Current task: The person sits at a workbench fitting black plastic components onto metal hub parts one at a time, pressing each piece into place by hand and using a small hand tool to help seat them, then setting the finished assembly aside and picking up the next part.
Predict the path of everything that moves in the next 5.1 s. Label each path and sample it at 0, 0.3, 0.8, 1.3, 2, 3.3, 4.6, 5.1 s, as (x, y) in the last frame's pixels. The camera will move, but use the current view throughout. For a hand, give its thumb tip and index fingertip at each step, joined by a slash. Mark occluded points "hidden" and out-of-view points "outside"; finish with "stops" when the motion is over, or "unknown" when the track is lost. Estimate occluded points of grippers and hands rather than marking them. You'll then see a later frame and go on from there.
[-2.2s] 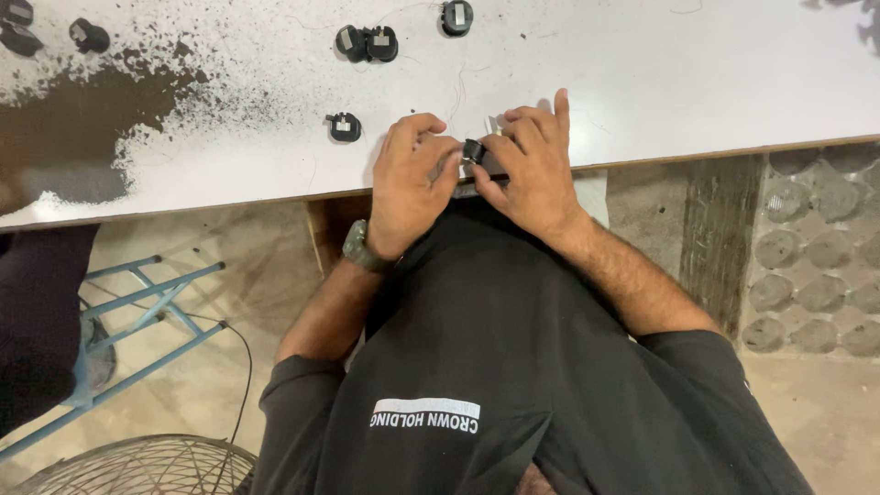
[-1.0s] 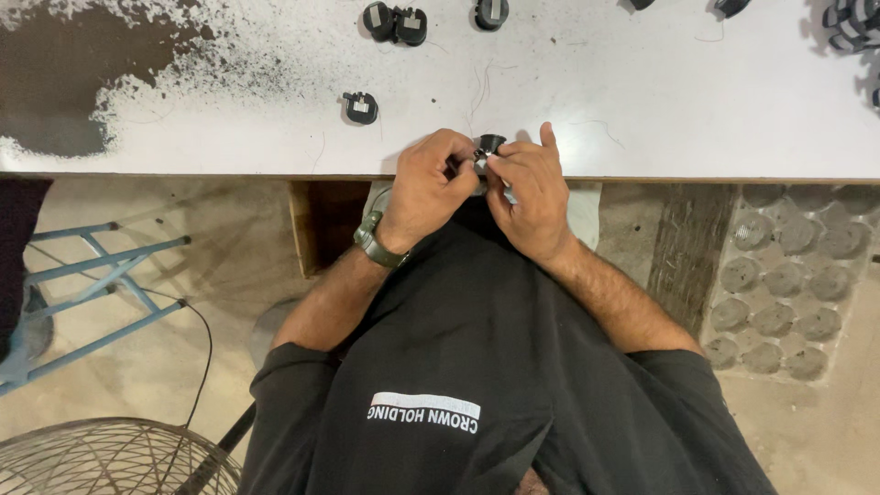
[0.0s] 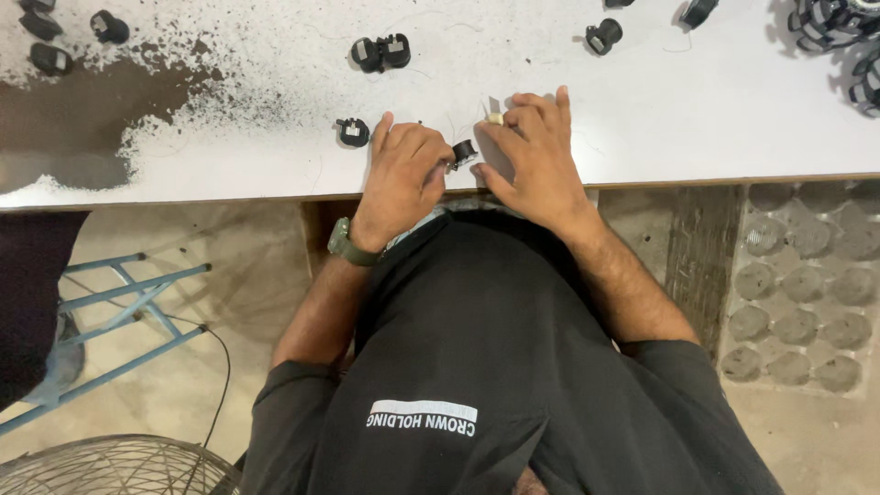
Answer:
black plastic coil bobbin: (463, 153) (469, 153) (471, 162) (471, 163) (472, 161) (462, 166) (475, 170) (477, 171)
small blade with taped handle: (494, 115) (486, 128) (511, 145) (499, 202) (496, 201) hidden (497, 211) (502, 210)
left hand: (443, 171)/(452, 155) (457, 189)/(458, 148) (459, 182)/(461, 169) (461, 181)/(461, 173) (460, 178)/(460, 174) (443, 171)/(443, 159) (463, 181)/(453, 178) (464, 180)/(456, 177)
right hand: (484, 170)/(483, 132) (473, 173)/(479, 141) (487, 181)/(493, 159) (488, 189)/(487, 179) (487, 190)/(485, 183) (474, 183)/(477, 159) (486, 201)/(487, 191) (489, 196)/(490, 189)

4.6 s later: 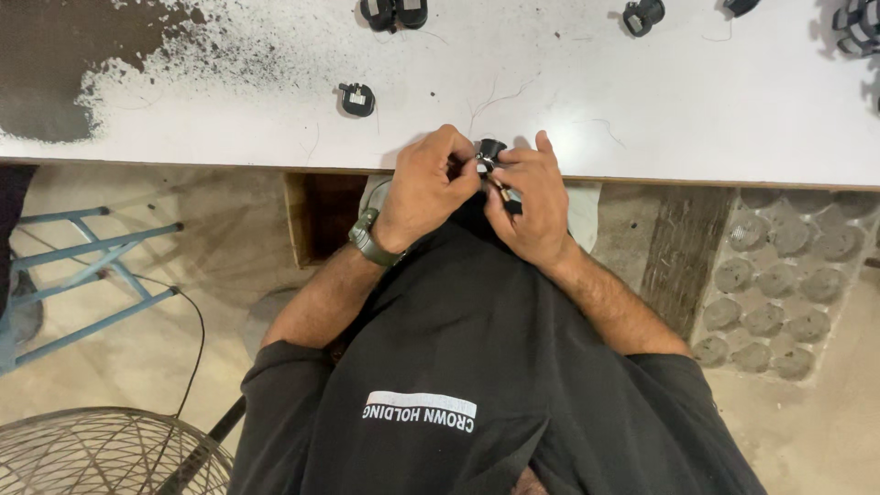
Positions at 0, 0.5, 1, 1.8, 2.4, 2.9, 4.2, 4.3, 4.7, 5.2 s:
black plastic coil bobbin: (490, 153) (487, 155) (546, 105) (667, 45) stops
black plastic coil bobbin: (357, 99) (357, 99) (357, 99) (466, 145) (475, 145) stops
small blade with taped handle: (506, 197) (511, 196) (566, 124) (490, 121) (499, 125) (503, 178) (486, 170) hidden hidden hidden
left hand: (472, 162)/(462, 157) (474, 161)/(465, 156) (443, 131)/(422, 129) (465, 166)/(461, 122) (443, 183)/(444, 174) (476, 167)/(466, 148) (456, 163)/(459, 160) (457, 161)/(459, 160) (459, 162)/(461, 158) (454, 149)/(451, 127)
right hand: (494, 184)/(498, 174) (497, 179)/(501, 173) (555, 132)/(562, 120) (471, 165)/(478, 133) (477, 165)/(491, 139) (496, 176)/(502, 163) (483, 177)/(485, 177) (483, 175)/(484, 176) (484, 165)/(479, 165) (475, 163)/(490, 130)

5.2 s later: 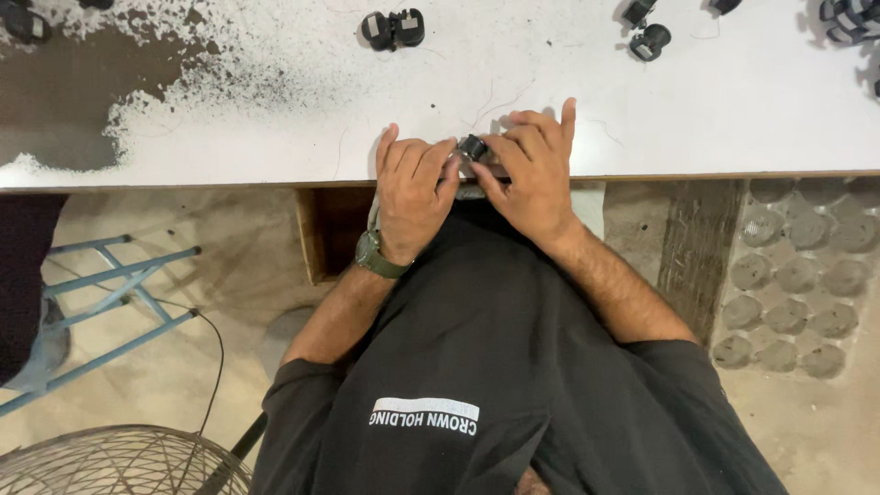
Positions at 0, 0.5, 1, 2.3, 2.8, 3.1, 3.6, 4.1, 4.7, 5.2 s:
black plastic coil bobbin: (472, 147) (478, 155) (477, 157) (462, 162) (543, 103) (685, 18) stops
black plastic coil bobbin: (408, 28) (408, 28) (408, 28) (408, 28) (408, 28) (408, 28) (408, 23) (487, 156) stops
small blade with taped handle: hidden hidden hidden (497, 200) (569, 119) (609, 101) (559, 116) (502, 131) (520, 134) (510, 174)
left hand: (454, 158)/(450, 136) (445, 168)/(447, 161) (440, 169)/(441, 164) (458, 174)/(450, 171) (500, 153)/(493, 123) (503, 187)/(513, 145) (421, 41)/(414, 7) (470, 174)/(481, 153) (471, 174)/(477, 159) (475, 172)/(475, 167)
right hand: (476, 170)/(488, 138) (475, 170)/(486, 151) (472, 176)/(483, 154) (480, 190)/(482, 180) (567, 129)/(574, 118) (606, 110)/(628, 90) (560, 124)/(573, 107) (488, 177)/(491, 144) (493, 177)/(509, 149) (511, 178)/(516, 166)

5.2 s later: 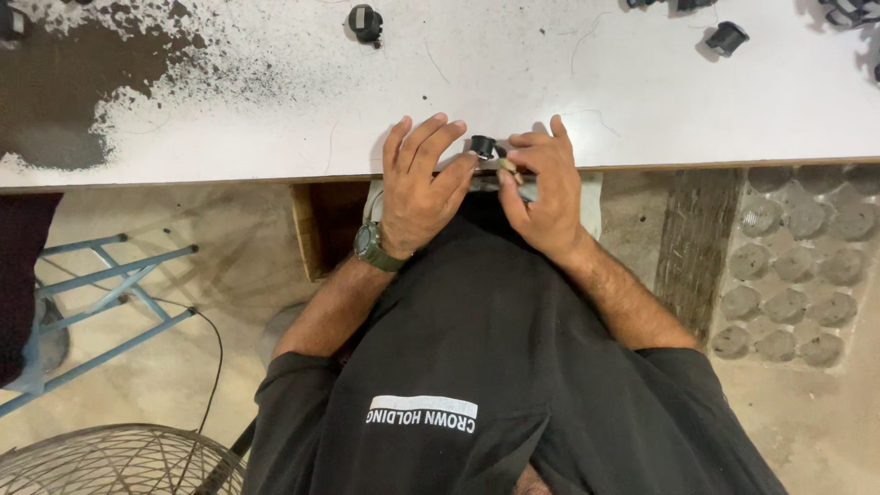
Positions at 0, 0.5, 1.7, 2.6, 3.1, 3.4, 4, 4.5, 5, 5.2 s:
small blade with taped handle: (505, 165) (502, 135) (497, 188) (506, 134) (511, 101) (488, 113) (490, 118) (488, 119) (500, 195) (499, 191)
left hand: (470, 164)/(469, 159) (466, 167)/(468, 160) (464, 165)/(461, 160) (455, 162)/(458, 157) (454, 133)/(448, 131) (450, 147)/(449, 142) (447, 157)/(450, 150) (448, 154)/(445, 147) (457, 158)/(449, 155) (458, 159)/(451, 155)
right hand: (506, 169)/(511, 157) (476, 169)/(490, 144) (485, 179)/(484, 170) (483, 170)/(476, 169) (473, 168)/(495, 121) (469, 160)/(483, 132) (467, 165)/(481, 138) (472, 165)/(485, 134) (488, 185)/(489, 174) (485, 179)/(484, 170)

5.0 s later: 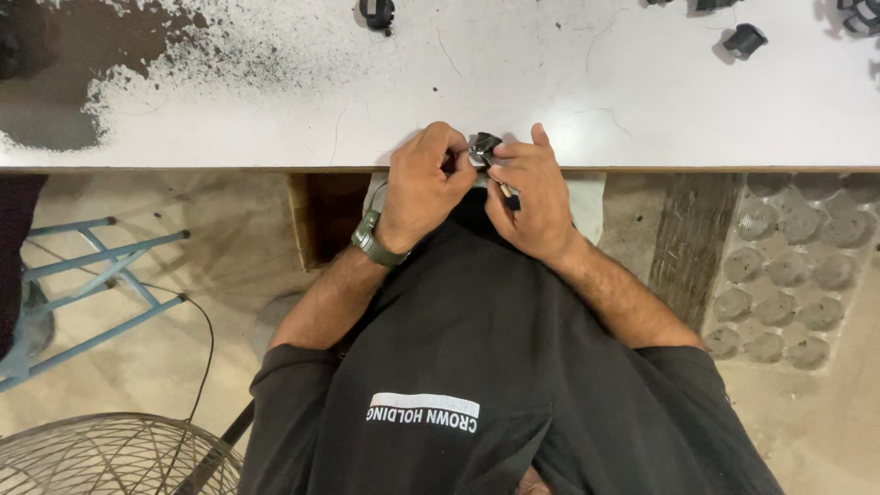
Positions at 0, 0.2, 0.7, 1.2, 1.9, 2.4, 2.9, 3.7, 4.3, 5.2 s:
black plastic coil bobbin: (484, 148) (486, 147) (497, 138) (648, 3) stops
black plastic coil bobbin: (377, 11) (377, 11) (377, 11) (393, 27) (501, 143) (498, 134) stops
small blade with taped handle: (507, 193) (506, 189) (512, 181) (582, 108) (513, 117) (537, 109) (521, 174) (515, 178) (515, 151) (514, 110)
left hand: (464, 153)/(457, 150) (465, 155)/(459, 150) (473, 150)/(468, 142) (414, 12)/(396, 14) (473, 157)/(501, 127) (478, 152)/(478, 139) (479, 153)/(481, 142) (475, 148)/(476, 143) (477, 149)/(479, 142) (467, 146)/(464, 129)
right hand: (494, 181)/(497, 171) (492, 175)/(492, 166) (505, 156)/(504, 147) (573, 128)/(571, 115) (491, 159)/(512, 133) (506, 155)/(522, 129) (508, 160)/(511, 149) (502, 162)/(503, 153) (501, 158)/(496, 156) (492, 157)/(510, 135)

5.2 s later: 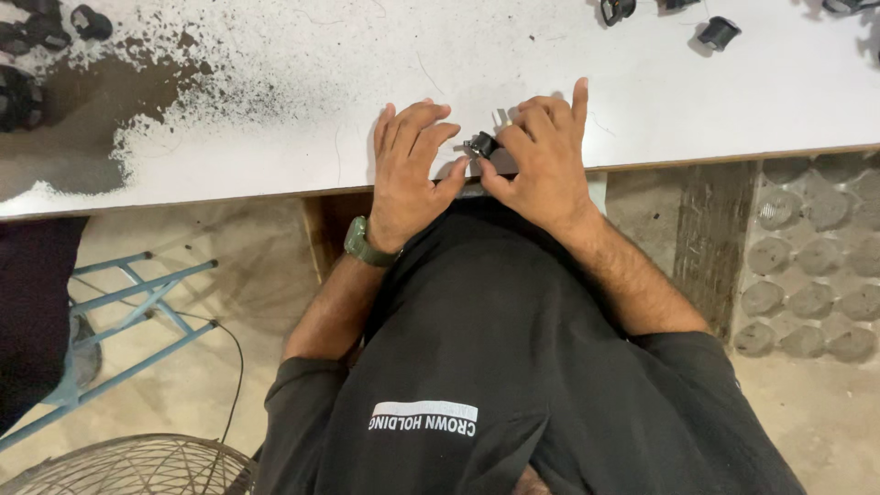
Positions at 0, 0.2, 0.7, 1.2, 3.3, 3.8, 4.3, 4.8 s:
black plastic coil bobbin: (481, 144) (479, 147) (473, 155) (479, 150) outside stops
small blade with taped handle: (502, 120) (496, 121) (485, 127) (507, 144) (373, 201) (514, 99) (492, 94) (489, 92)
black plastic coil bobbin: (91, 23) (91, 23) (91, 23) (91, 23) (91, 23) outside outside outside
left hand: (458, 158)/(454, 142) (455, 156)/(455, 149) (457, 155)/(456, 147) (459, 163)/(448, 163) (253, 92)/(209, 43) outside unknown
right hand: (485, 166)/(500, 144) (482, 169)/(498, 143) (481, 170)/(490, 146) (494, 172)/(496, 158) (389, 207)/(388, 196) (511, 110)/(515, 104) (490, 100)/(499, 97) (490, 100)/(497, 96)

